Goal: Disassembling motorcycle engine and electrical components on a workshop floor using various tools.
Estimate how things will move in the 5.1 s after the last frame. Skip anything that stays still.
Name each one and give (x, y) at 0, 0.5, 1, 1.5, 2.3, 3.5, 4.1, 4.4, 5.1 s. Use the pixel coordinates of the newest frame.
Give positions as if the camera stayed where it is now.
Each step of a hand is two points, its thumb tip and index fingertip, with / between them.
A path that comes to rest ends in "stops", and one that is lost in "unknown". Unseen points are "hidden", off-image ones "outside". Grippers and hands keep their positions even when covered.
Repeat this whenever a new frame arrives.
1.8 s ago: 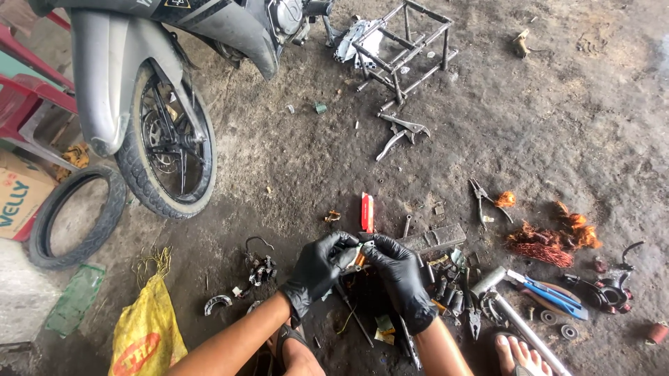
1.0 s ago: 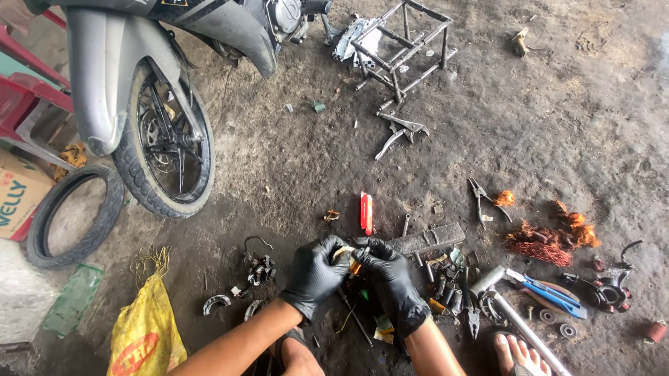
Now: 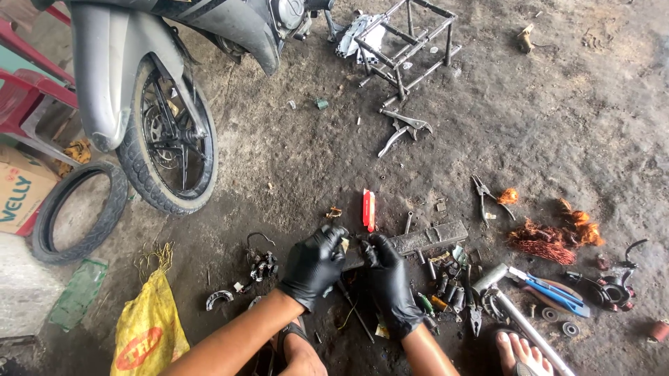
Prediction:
small copper wire coil: (367, 253) (359, 253) (361, 255) (357, 245) (347, 260) (346, 265) (355, 254) (347, 255) (355, 263)
pale yellowish insulation wrapper: (343, 245) (343, 242) (354, 249) (338, 250) (343, 248) hidden (325, 230) stops
left hand: (343, 249)/(344, 233) (347, 244)/(348, 231) (352, 274)/(361, 234) (331, 264)/(342, 234) (337, 266)/(347, 234) (339, 284)/(356, 235) (341, 263)/(347, 255) (341, 252)/(341, 246) (346, 274)/(352, 260)
right hand: (367, 253)/(368, 235) (370, 250)/(360, 239) (357, 266)/(363, 253) (363, 256)/(362, 254) (350, 270)/(348, 264) (358, 276)/(351, 278) (361, 254)/(360, 249) (350, 265)/(349, 248) (358, 269)/(357, 275)

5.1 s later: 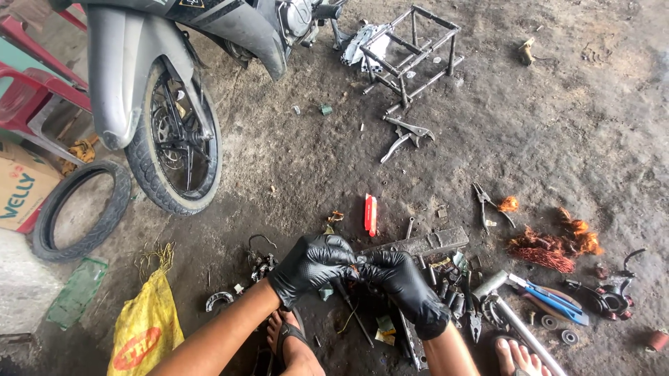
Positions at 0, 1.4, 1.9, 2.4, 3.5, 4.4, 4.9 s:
small copper wire coil: (359, 263) (364, 257) (362, 257) (366, 257) (369, 249) (477, 256) (403, 250)
left hand: (350, 274)/(356, 260) (358, 264)/(361, 257) (346, 264)/(352, 253) (361, 270)/(363, 258) (359, 252)/(361, 244) (353, 248)/(360, 235) (400, 265)/(392, 242)
right hand: (361, 270)/(360, 276) (364, 261)/(360, 265) (367, 254)/(362, 262) (370, 259)/(368, 258) (372, 251)/(367, 250) (499, 242)/(476, 229) (439, 238)/(403, 220)

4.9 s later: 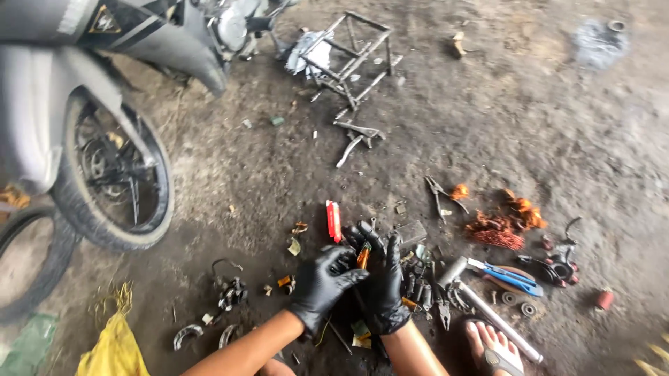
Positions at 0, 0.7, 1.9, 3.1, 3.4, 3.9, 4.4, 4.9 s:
small copper wire coil: (363, 256) (361, 250) (371, 247) stops
steel hammer with tubular handle: (483, 308) (483, 308) (483, 308) (486, 308) (496, 306) (436, 269) (459, 285) (463, 289)
short steel punch: hidden hidden hidden hidden (409, 271) (395, 249) (363, 235) (374, 237)
left hand: (362, 272)/(352, 250) (355, 252)/(358, 239) (367, 256)/(363, 242) (412, 276)/(414, 286) (406, 273)/(408, 266) (392, 250)/(394, 243) (364, 241)/(361, 231) (374, 241)/(374, 235)
right hand: (396, 238)/(360, 226) (412, 241)/(415, 248) (378, 248)/(372, 243) (480, 304)/(483, 301) (482, 302)/(485, 295) (413, 262)/(414, 255) (434, 273)/(437, 272) (437, 276)/(441, 277)

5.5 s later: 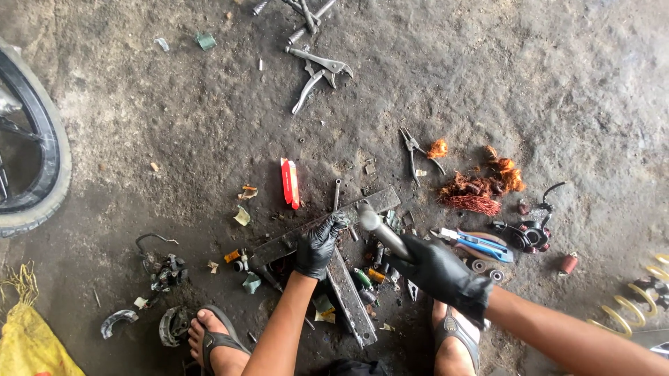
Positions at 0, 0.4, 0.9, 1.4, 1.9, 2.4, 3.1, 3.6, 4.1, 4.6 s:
steel hammer with tubular handle: (408, 253) (379, 246) (382, 251) (391, 253) (421, 255) (425, 252) (417, 252) (418, 253) (420, 252) (413, 251)
left hand: (339, 224)/(340, 215) (337, 222)/(337, 211) (339, 223)/(342, 217) (339, 223)/(342, 216) (365, 251)/(362, 255) (381, 254)/(379, 251) (322, 215)/(317, 204) (322, 213)/(327, 206) (338, 218)/(338, 211) (340, 219)/(341, 210)
right hand: (392, 263)/(397, 251) (367, 257)/(371, 244) (369, 261)/(372, 253) (379, 249)/(377, 250) (408, 260)/(416, 256) (412, 258)/(417, 254) (404, 257)/(410, 250) (404, 259)/(411, 253) (405, 258)/(412, 252) (397, 257)/(407, 253)

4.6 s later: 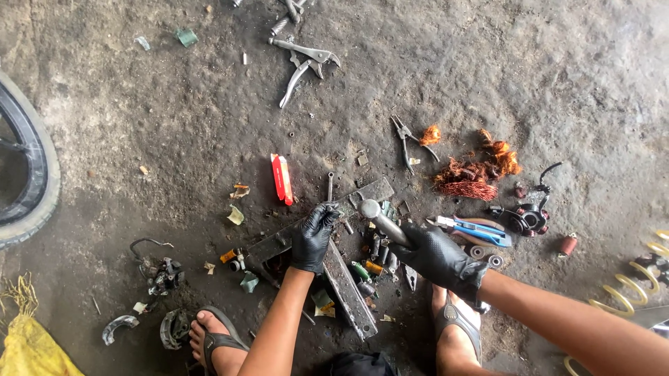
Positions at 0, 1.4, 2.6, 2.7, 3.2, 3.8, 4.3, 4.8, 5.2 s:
steel hammer with tubular handle: (408, 242) (376, 243) (388, 223) (391, 226) (389, 231) (373, 234) (373, 239) (371, 235) (381, 230)
left hand: (333, 213)/(334, 205) (336, 220)/(337, 214) (328, 213)/(329, 206) (329, 213)/(328, 205) (329, 215)/(328, 207) (328, 217)/(328, 216) (329, 221)/(328, 216) (330, 222)/(331, 220) (330, 216)/(328, 208)
right hand: (393, 249)/(403, 244) (362, 257)/(361, 239) (371, 232)/(380, 227) (375, 234)/(386, 228) (376, 241)/(385, 233) (359, 246)/(363, 236) (362, 252)/(360, 235) (363, 249)/(362, 243) (365, 240)/(373, 232)

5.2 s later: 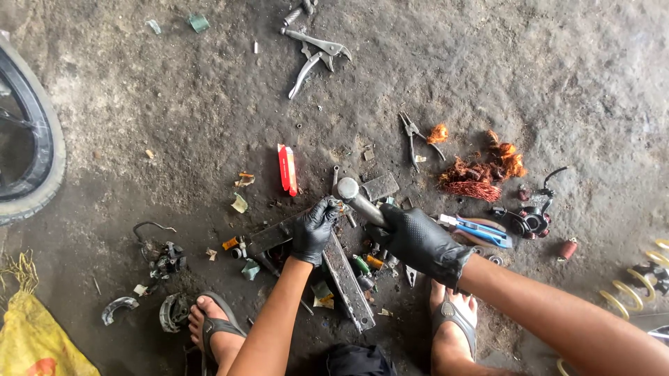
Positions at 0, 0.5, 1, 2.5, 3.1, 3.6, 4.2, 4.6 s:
steel hammer with tubular handle: (387, 223) (386, 232) (387, 232) (382, 232) (381, 231) (372, 239) stops
left hand: (335, 207)/(334, 200) (336, 206)/(335, 198) (332, 216)/(343, 200) (328, 215)/(325, 206) (329, 217)/(325, 208) (327, 220)/(331, 213) (328, 224)/(330, 223) (325, 219)/(330, 209)
right hand: (370, 232)/(378, 225) (374, 237)/(378, 232) (374, 237)/(377, 233) (371, 238)/(376, 235) (369, 237)/(372, 232) (358, 252)/(362, 240) stops

